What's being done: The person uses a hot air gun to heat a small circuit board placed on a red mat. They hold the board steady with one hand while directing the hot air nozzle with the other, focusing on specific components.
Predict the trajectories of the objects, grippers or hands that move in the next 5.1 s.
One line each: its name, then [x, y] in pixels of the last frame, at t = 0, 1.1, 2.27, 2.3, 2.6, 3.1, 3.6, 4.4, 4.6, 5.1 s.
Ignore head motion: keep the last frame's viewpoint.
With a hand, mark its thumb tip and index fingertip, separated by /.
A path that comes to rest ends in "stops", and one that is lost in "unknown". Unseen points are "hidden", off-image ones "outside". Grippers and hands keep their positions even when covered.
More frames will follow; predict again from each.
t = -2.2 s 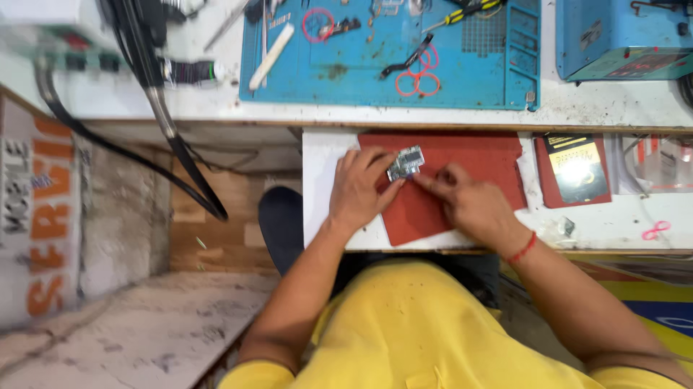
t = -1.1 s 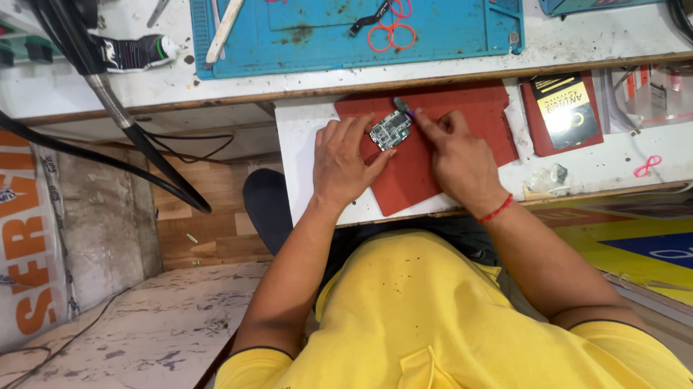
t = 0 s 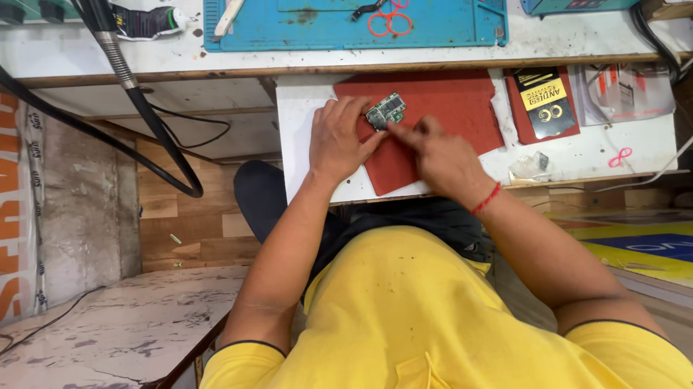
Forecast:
purple toothbrush: [390, 128] [392, 121] [393, 124] [386, 133] [399, 122] [403, 128] [408, 131] [410, 112] [407, 131] [404, 100]
left hand: [383, 136]/[370, 101] [383, 137]/[371, 100] [378, 142]/[369, 106] [376, 141]/[370, 107] [379, 139]/[369, 105] [386, 140]/[380, 105] [387, 143]/[380, 110] [385, 146]/[378, 112] [386, 141]/[380, 108] [380, 136]/[371, 103]
right hand: [422, 150]/[392, 125] [425, 143]/[394, 118] [422, 152]/[393, 127] [418, 157]/[388, 133] [431, 151]/[401, 121] [427, 149]/[401, 121] [425, 149]/[398, 126] [431, 147]/[406, 119] [426, 143]/[403, 120] [431, 127]/[401, 107]

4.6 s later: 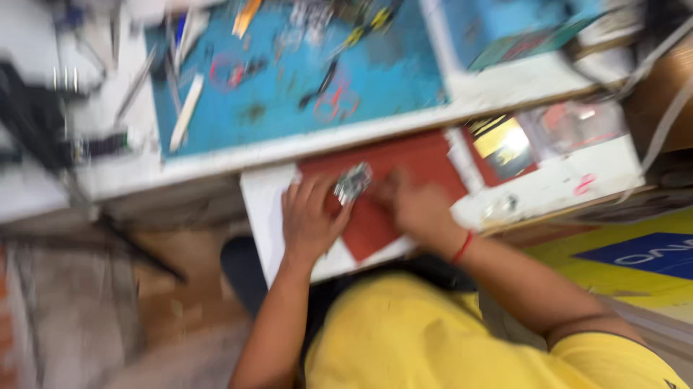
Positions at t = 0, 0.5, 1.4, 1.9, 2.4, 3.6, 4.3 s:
purple toothbrush: [369, 189] [362, 159] [350, 166] [365, 184] [362, 202] [356, 165] [369, 178]
left hand: [350, 203]/[338, 175] [344, 200]/[328, 172] [342, 200]/[323, 163] [348, 205]/[324, 170] [346, 199]/[323, 173] [348, 200]/[322, 183] [348, 199]/[320, 182]
right hand: [390, 198]/[364, 179] [392, 182]/[360, 167] [384, 178]/[350, 174] [389, 207]/[364, 185] [392, 217]/[366, 193] [389, 195]/[358, 178] [398, 202]/[373, 177]

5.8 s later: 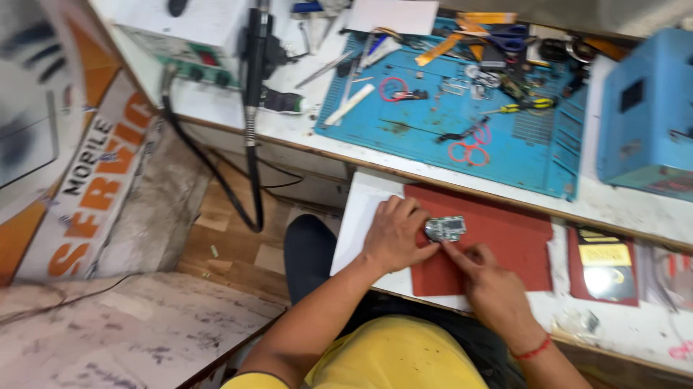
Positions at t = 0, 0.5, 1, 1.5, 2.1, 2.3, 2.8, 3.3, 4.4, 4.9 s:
purple toothbrush: [445, 242] [452, 244] [472, 246] [480, 246] [450, 244] [457, 238] [449, 237] [460, 233] [441, 231] [437, 256]
right hand: [479, 268]/[452, 239] [475, 267]/[455, 241] [477, 264]/[460, 236] [477, 260]/[461, 231] [472, 264]/[453, 235] [477, 267]/[459, 236] [475, 263]/[453, 232] [482, 266]/[455, 239] [477, 260]/[446, 236] [463, 285]/[444, 248]

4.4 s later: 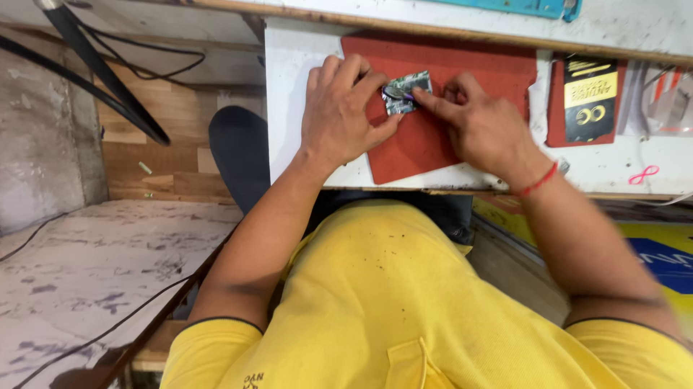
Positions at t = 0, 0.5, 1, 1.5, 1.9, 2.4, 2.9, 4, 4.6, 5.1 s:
purple toothbrush: [412, 96] [408, 131] [431, 100] [430, 100] [466, 96] [461, 91] [472, 97] stops
black hot air gun: outside outside outside outside outside outside [352, 108] [289, 128] [299, 142] [297, 136]
small green circuit board: [407, 93] [402, 103] [407, 97] [407, 99] [377, 101] stops
left hand: [396, 118]/[383, 85] [396, 137]/[377, 74] [398, 125]/[385, 93] [399, 126]/[386, 92] [337, 84]/[309, 51] outside [276, 137]/[282, 96] [307, 104]/[320, 103] [346, 126]/[338, 106] [340, 116]/[328, 99]
right hand: [454, 125]/[414, 101] [439, 159]/[413, 119] [449, 142]/[425, 106] [445, 131]/[430, 94] [475, 120]/[480, 97] [462, 129]/[476, 107] [416, 110]/[439, 55] [431, 98]/[416, 86] [407, 116]/[405, 74] [409, 107]/[401, 78]

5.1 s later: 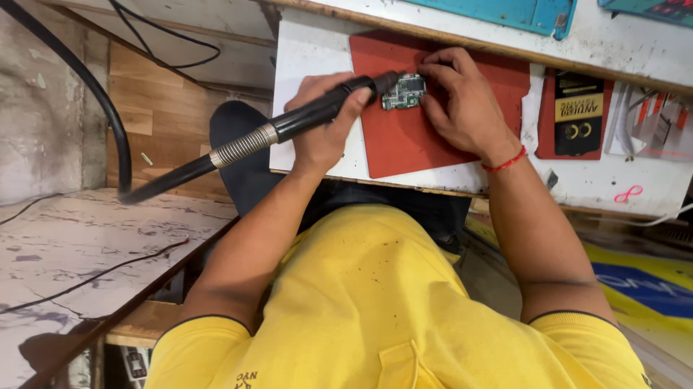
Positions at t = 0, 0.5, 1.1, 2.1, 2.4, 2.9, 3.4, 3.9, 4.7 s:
black hot air gun: [330, 106] [319, 116] [331, 99] [330, 113] [333, 109] [332, 113] [320, 106] [331, 116] [311, 103]
left hand: [366, 97]/[355, 82] [356, 98]/[349, 84] [358, 85]/[349, 75] [358, 93]/[347, 80] [368, 98]/[358, 83] [369, 98]/[356, 84] [351, 86]/[341, 75] [366, 105]/[361, 95] [338, 83]/[329, 79]
right hand: [428, 100]/[423, 71] [420, 99]/[417, 77] [420, 98]/[420, 71] [422, 92]/[416, 66] [417, 89]/[414, 57] [418, 88]/[412, 62] [417, 87]/[416, 60] [420, 87]/[414, 56] [414, 87]/[408, 59]

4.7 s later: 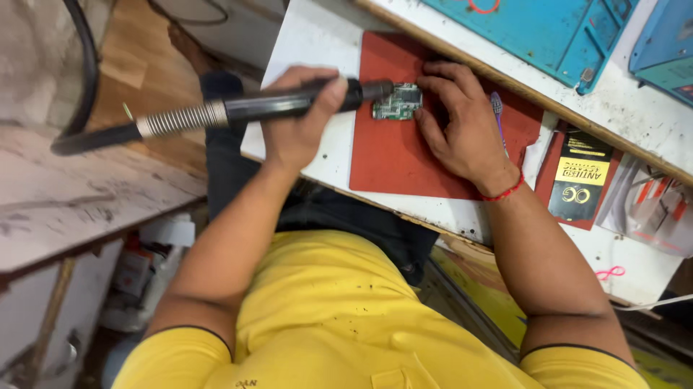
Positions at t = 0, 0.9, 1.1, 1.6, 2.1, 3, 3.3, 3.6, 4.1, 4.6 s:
left hand: [340, 88]/[333, 81] [338, 89]/[334, 79] [342, 88]/[339, 80] [346, 96]/[343, 84] [341, 83]/[333, 74] [330, 89]/[327, 80] [341, 103]/[339, 91] [339, 88]/[333, 75] [348, 101]/[344, 83] [341, 88]/[334, 75]
right hand: [422, 116]/[422, 85] [417, 113]/[415, 83] [417, 113]/[416, 83] [416, 110]/[415, 79] [414, 111]/[413, 81] [416, 113]/[414, 82] [413, 116]/[413, 85] [416, 114]/[415, 81] [417, 108]/[416, 76] [418, 105]/[417, 69]

